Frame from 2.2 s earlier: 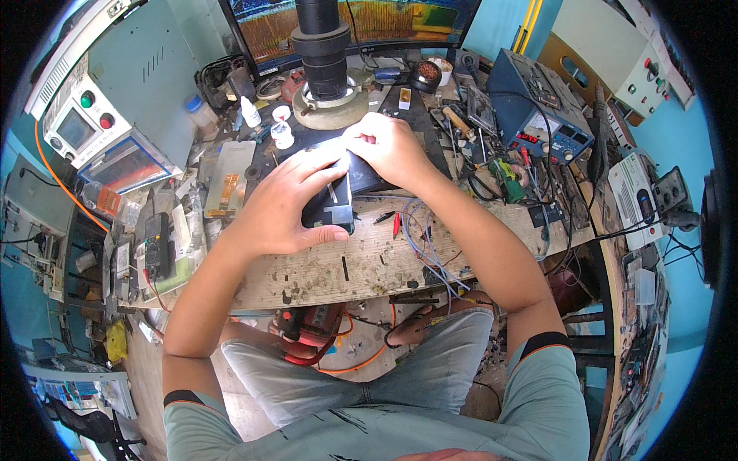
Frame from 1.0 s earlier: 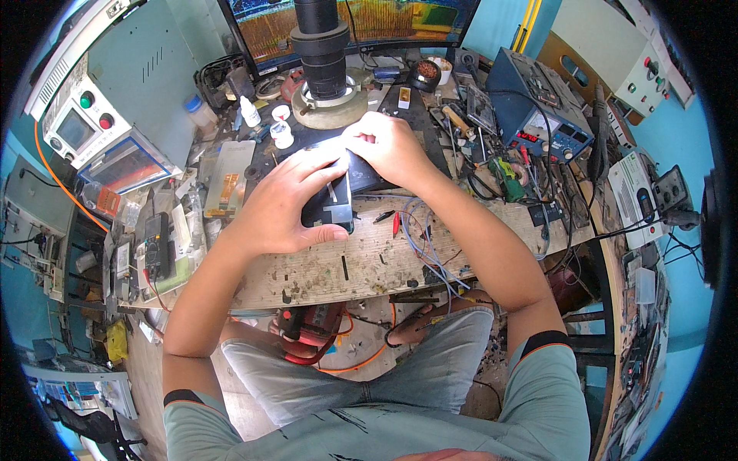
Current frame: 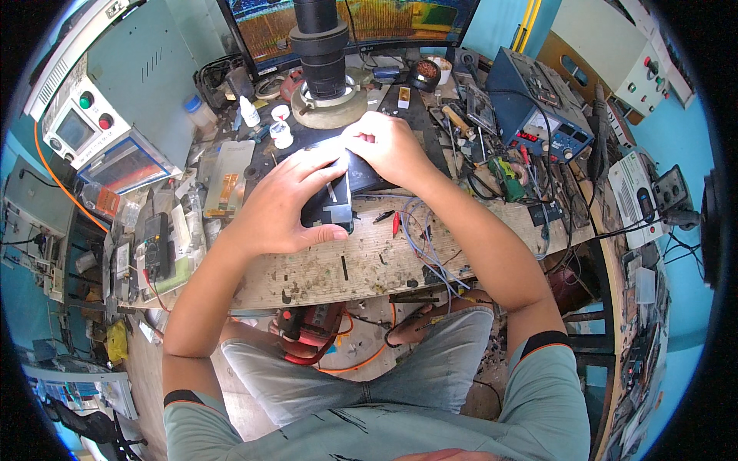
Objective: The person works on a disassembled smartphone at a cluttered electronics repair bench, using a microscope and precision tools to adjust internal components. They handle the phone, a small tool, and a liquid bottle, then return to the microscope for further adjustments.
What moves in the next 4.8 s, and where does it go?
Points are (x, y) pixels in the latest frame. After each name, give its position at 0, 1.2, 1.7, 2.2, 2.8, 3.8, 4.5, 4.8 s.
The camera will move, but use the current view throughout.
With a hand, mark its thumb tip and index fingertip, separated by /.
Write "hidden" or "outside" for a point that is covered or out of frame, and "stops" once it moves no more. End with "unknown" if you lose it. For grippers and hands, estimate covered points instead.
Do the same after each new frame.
right hand: (348, 140)/(349, 137) (347, 140)/(348, 136) (349, 140)/(349, 137) (349, 140)/(349, 137) (349, 140)/(349, 137) (359, 135)/(357, 130) (350, 147)/(357, 146) (356, 134)/(366, 135)

